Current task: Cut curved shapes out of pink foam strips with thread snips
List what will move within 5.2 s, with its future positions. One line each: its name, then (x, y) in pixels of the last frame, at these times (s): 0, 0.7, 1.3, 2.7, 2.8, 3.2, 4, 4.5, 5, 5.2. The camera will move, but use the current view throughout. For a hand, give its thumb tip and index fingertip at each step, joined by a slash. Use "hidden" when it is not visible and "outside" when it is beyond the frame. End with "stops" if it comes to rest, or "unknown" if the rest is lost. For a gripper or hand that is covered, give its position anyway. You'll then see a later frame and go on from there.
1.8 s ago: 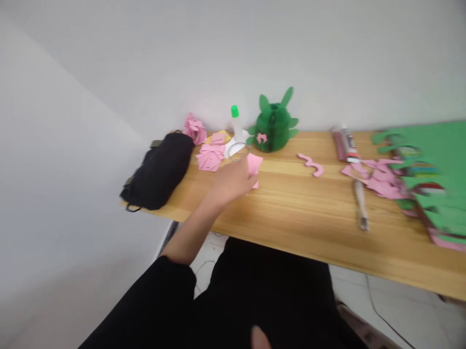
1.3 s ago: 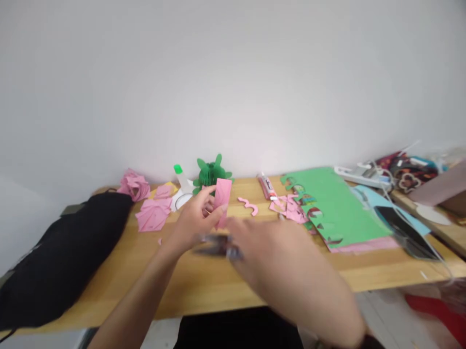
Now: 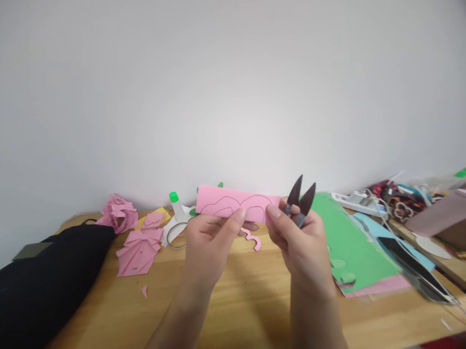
pink foam strip with drawn curves: (239, 205) (241, 206) (242, 202) (224, 204) (208, 199) (199, 199) (212, 205) stops
dark thread snips: (298, 207) (302, 205) (297, 209) (294, 205) (282, 210) (250, 227) (257, 214) stops
left hand: (242, 207)/(249, 233) (230, 202)/(243, 231) (216, 196)/(236, 218) (240, 204)/(258, 223) (223, 195)/(245, 212) (212, 194)/(231, 206) (224, 203)/(238, 238) (225, 202)/(247, 222) (224, 202)/(246, 217) (225, 202)/(248, 216)
right hand: (267, 204)/(273, 217) (269, 204)/(270, 215) (266, 206)/(269, 217) (285, 206)/(267, 208) (293, 200)/(259, 212) (253, 212)/(242, 243) (258, 205)/(246, 232) (259, 204)/(247, 233) (262, 204)/(249, 235) (258, 206)/(250, 237)

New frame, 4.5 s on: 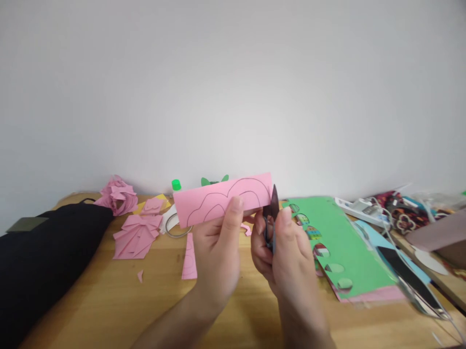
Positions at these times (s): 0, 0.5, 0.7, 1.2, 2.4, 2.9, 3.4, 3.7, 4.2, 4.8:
left hand: (238, 197)/(259, 221) (237, 197)/(259, 215) (239, 197)/(261, 215) (239, 199)/(260, 217) (240, 198)/(254, 222) (244, 202)/(235, 247) (244, 202)/(227, 246) (243, 201)/(241, 239) (245, 201)/(238, 237) (243, 203)/(232, 239)
right hand: (276, 204)/(257, 233) (280, 204)/(259, 235) (276, 206)/(261, 237) (279, 209)/(267, 243) (278, 209)/(272, 247) (279, 207)/(274, 243) (281, 208)/(276, 245) (280, 209)/(277, 247) stops

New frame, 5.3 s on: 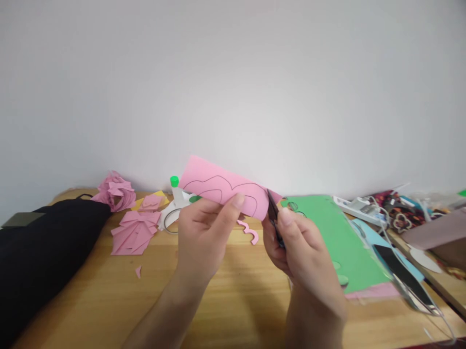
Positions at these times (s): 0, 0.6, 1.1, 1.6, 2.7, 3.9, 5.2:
pink foam strip with drawn curves: (226, 187) (221, 181) (223, 182) (223, 182) (236, 185) stops
left hand: (241, 197)/(242, 221) (237, 191)/(241, 211) (239, 196)/(235, 227) (239, 194)/(238, 224) (245, 201)/(239, 230) (243, 199)/(234, 230) (243, 200)/(229, 233)

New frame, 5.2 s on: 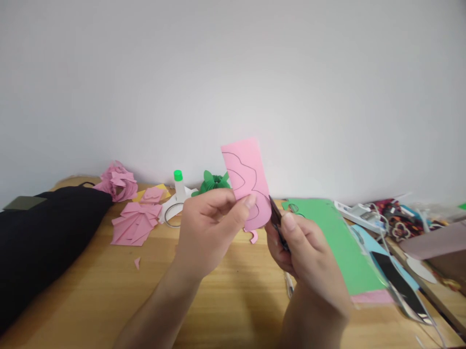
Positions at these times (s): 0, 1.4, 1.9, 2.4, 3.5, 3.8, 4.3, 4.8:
pink foam strip with drawn curves: (248, 181) (255, 183) (256, 183) (260, 185) (264, 189) (266, 189) (270, 190) (272, 191)
left hand: (250, 198)/(235, 230) (251, 199)/(247, 225) (253, 199)/(254, 223) (255, 201)/(254, 231) (256, 205)/(254, 236) (257, 204)/(253, 234) (257, 204)/(258, 231) (256, 200)/(257, 227)

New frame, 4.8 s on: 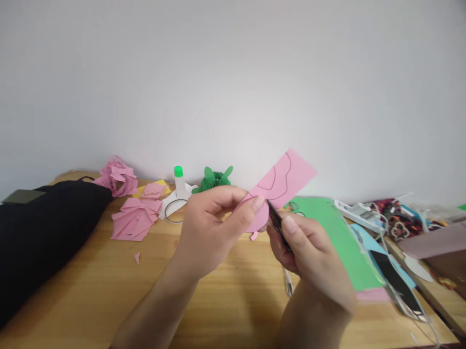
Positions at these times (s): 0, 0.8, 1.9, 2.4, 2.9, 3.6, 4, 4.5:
pink foam strip with drawn curves: (277, 189) (277, 189) (259, 217) (248, 192) (248, 195) (270, 208) (275, 205) (273, 203)
dark thread snips: (276, 222) (277, 222) (306, 208) (311, 223) (299, 216) (285, 209) (284, 236) (281, 232)
left hand: (260, 198)/(261, 226) (256, 197)/(260, 225) (259, 200)/(259, 210) (246, 179)/(248, 193) (255, 180)/(249, 200) (266, 199)/(258, 225) (267, 200)/(265, 211) (269, 203)/(275, 225)
right hand: (279, 215)/(284, 251) (279, 214)/(285, 254) (267, 215)/(279, 215) (316, 223)/(283, 232) unknown

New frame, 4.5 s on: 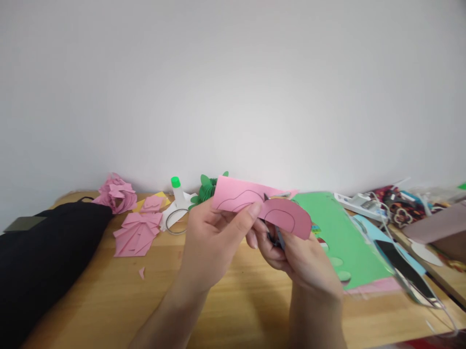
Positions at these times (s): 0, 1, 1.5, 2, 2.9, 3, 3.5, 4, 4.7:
right hand: (262, 215)/(262, 241) (263, 215)/(264, 245) (263, 213)/(266, 244) (262, 211)/(267, 242) (261, 213)/(267, 244) (260, 214)/(268, 244) (261, 216)/(265, 246) (264, 217)/(269, 245) (267, 226)/(279, 250)

